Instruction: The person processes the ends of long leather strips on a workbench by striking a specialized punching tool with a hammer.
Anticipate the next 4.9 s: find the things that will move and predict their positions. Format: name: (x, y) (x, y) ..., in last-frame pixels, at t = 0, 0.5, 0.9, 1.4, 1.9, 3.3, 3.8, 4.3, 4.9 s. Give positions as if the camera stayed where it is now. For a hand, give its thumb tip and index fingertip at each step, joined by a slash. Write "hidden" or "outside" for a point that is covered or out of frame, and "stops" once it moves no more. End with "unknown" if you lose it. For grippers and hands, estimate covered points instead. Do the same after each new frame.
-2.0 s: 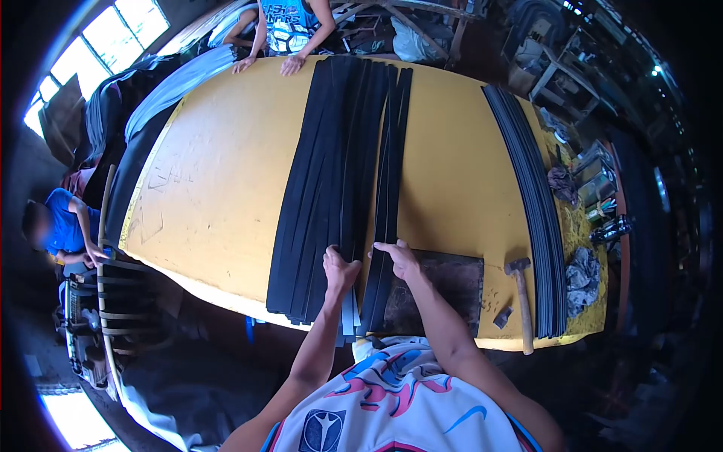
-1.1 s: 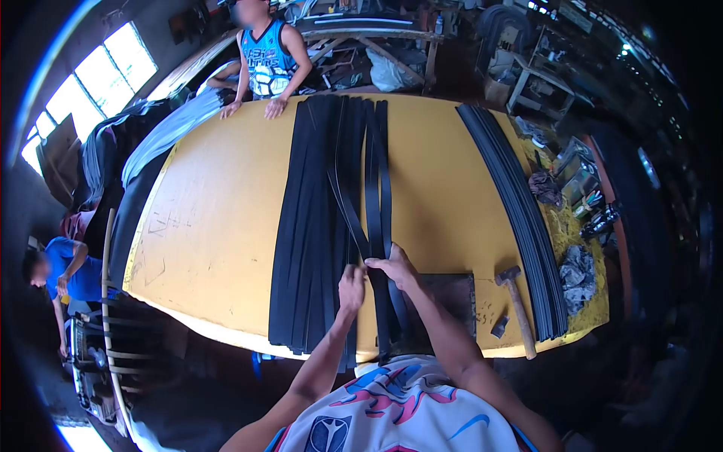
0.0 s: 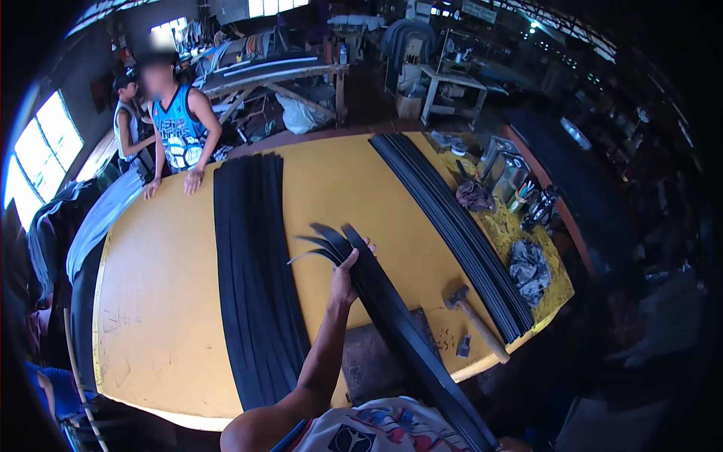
bunch of black leather strips: (390, 316) (378, 248) (378, 282) (390, 306) (378, 302) (364, 278) (361, 268) (360, 266) (368, 266)
left hand: (354, 249)/(364, 240) (332, 160)/(323, 165) (383, 352)/(374, 344) (402, 351)/(424, 354) (397, 351)/(420, 357) (377, 327)/(375, 325) (365, 313)/(354, 317) (358, 310)/(338, 303) (411, 361)/(399, 332)
right hand: outside/(480, 444) (448, 400)/(447, 372) (416, 356)/(418, 343) (423, 348)/(415, 347) (436, 376)/(425, 376) (402, 333)/(398, 336) (399, 329)/(411, 318) (386, 315)/(395, 307) (402, 306)/(406, 297)

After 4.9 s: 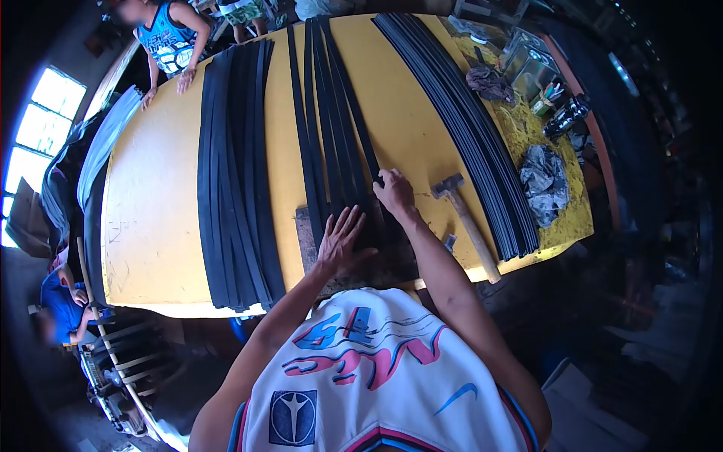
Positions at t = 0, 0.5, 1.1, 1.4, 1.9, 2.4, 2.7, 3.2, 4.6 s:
left hand: (375, 252)/(363, 213) (376, 248)/(363, 209) (344, 275)/(333, 232) (332, 268)/(318, 230) (323, 263)/(310, 228) (335, 267)/(325, 231) (333, 262)/(327, 232) (335, 265)/(326, 234) (348, 258)/(340, 219)
right hand: (375, 185)/(382, 176) (386, 240)/(388, 234) (388, 214)/(392, 206) (336, 230)/(336, 221) (316, 223)/(324, 204) (342, 263)/(336, 233) (344, 262)/(339, 234) (380, 243)/(381, 230) (370, 245)/(374, 214)

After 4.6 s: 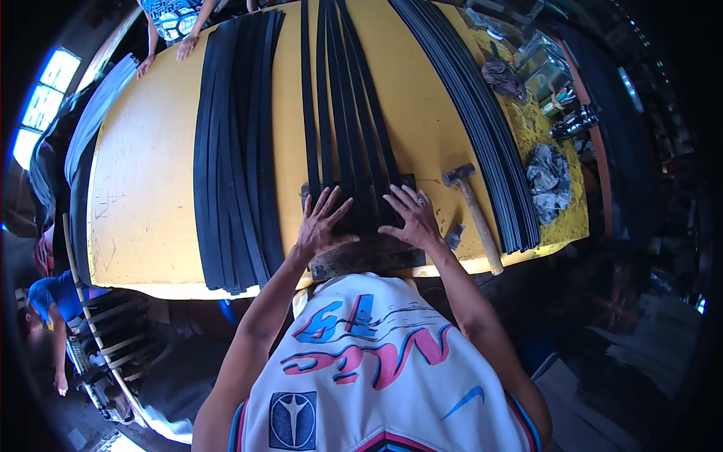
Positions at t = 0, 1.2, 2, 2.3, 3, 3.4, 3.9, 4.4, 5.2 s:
wooden-handled hammer: (473, 208) (473, 208) (473, 208) (473, 208) (468, 222) (376, 268) (370, 272) (369, 273) (365, 275)
small metal punch tool: (454, 236) (457, 235) (428, 227) (403, 230) (301, 240) (309, 223) (317, 223) (316, 225) (317, 230)
left hand: (357, 241)/(351, 200) (328, 243)/(327, 221) (372, 230)/(366, 213) (396, 229)/(400, 229) (287, 235)/(297, 229) (312, 226)/(313, 224) (323, 232)/(322, 222) (322, 234)/(322, 225) (322, 242)/(324, 229)
right hand: (382, 228)/(388, 196) (450, 234)/(466, 227) (423, 233)/(432, 216) (418, 235)/(425, 211) (456, 232)/(460, 241) (368, 290)/(385, 291) (361, 292)/(378, 294) (360, 294)/(378, 294) (361, 296)/(379, 282)

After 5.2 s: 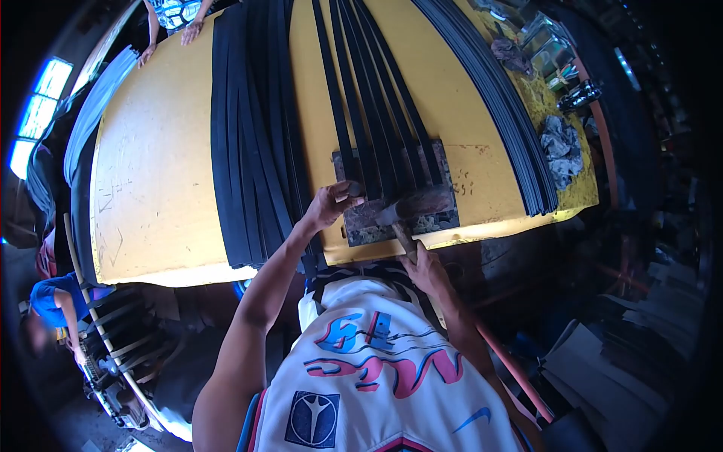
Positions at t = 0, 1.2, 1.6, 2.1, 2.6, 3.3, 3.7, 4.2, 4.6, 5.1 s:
wooden-handled hammer: (403, 237) (416, 227) (418, 229) (418, 231) (417, 232) (417, 232) (418, 228) (403, 224) (434, 221) (435, 223)
small metal punch tool: (355, 192) (367, 188) (370, 206) (370, 181) (371, 182) (372, 183) (374, 193) (377, 197) (388, 180) (395, 205)
left hand: (362, 203)/(361, 190) (376, 198)/(371, 189) (380, 215)/(374, 206) (379, 189)/(374, 182) (381, 189)/(376, 183) (381, 191)/(377, 183) (378, 203)/(378, 188) (377, 203)/(378, 184) (398, 188)/(392, 182) (405, 214)/(401, 211)
right hand: (402, 258)/(417, 245) (411, 243)/(423, 248) (415, 245)/(427, 248) (414, 247)/(427, 247) (415, 247)/(427, 248) (414, 248)/(427, 249) (417, 245)/(428, 245) (401, 235)/(412, 235) (431, 236)/(442, 238) (419, 248)/(439, 234)

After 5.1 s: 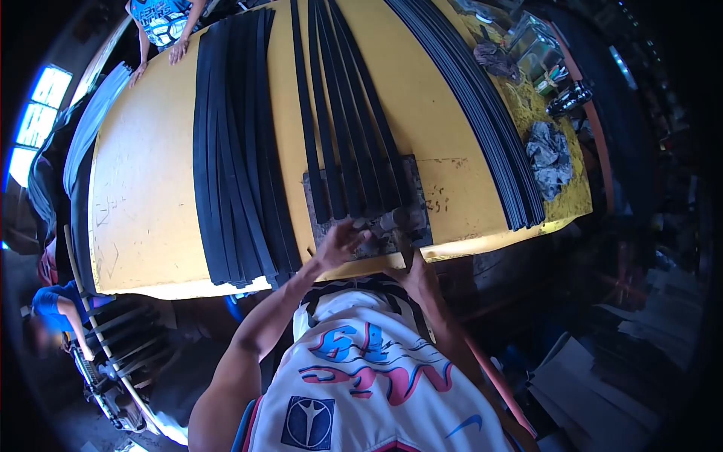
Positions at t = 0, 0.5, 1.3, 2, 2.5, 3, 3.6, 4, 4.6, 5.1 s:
wooden-handled hammer: (403, 243) (403, 244) (402, 243) (386, 244) (412, 243) (413, 243) (442, 218) (401, 234) (425, 243) (426, 244)
small metal punch tool: (359, 227) (352, 200) (353, 203) (354, 217) (369, 189) (371, 190) (375, 201) (369, 205) (387, 187) (388, 189)
left hand: (368, 236)/(366, 232) (359, 208)/(357, 200) (360, 212)/(358, 200) (356, 221)/(356, 205) (377, 197)/(373, 191) (378, 197)/(374, 190) (377, 211)/(378, 195) (373, 208)/(374, 190) (394, 194)/(388, 187) (396, 197)/(390, 190)
right hand: (386, 269)/(408, 254) (388, 265)/(411, 259) (392, 260)/(411, 259) (380, 261)/(394, 259) (406, 258)/(420, 259) (408, 258)/(422, 258) (427, 247)/(437, 244) (400, 254)/(414, 249) (421, 261)/(434, 261) (422, 260)/(434, 256)

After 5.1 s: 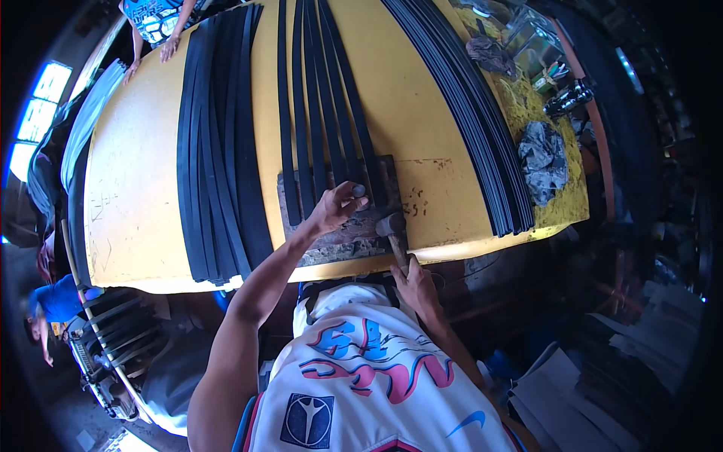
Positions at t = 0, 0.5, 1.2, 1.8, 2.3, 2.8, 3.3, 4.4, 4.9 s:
wooden-handled hammer: (399, 250) (398, 250) (388, 230) (412, 240) (411, 245) (411, 247) (414, 240) (413, 240) (468, 236)
small metal punch tool: (358, 193) (358, 194) (359, 209) (375, 186) (378, 185) (379, 186) (380, 190) (381, 193) (381, 202)
left hand: (365, 202)/(360, 193) (363, 203)/(360, 194) (362, 220)/(362, 202) (381, 195)/(374, 187) (384, 194)/(378, 186) (384, 196)/(378, 187) (384, 199)/(379, 188) (384, 203)/(379, 190) (381, 210)/(382, 191)
right hand: (393, 267)/(408, 263) (393, 266)/(408, 266) (385, 260)/(403, 252) (405, 260)/(420, 262) (405, 265)/(419, 262) (404, 265)/(418, 262) (408, 258)/(422, 256) (407, 258)/(422, 256) (417, 248)/(427, 250)

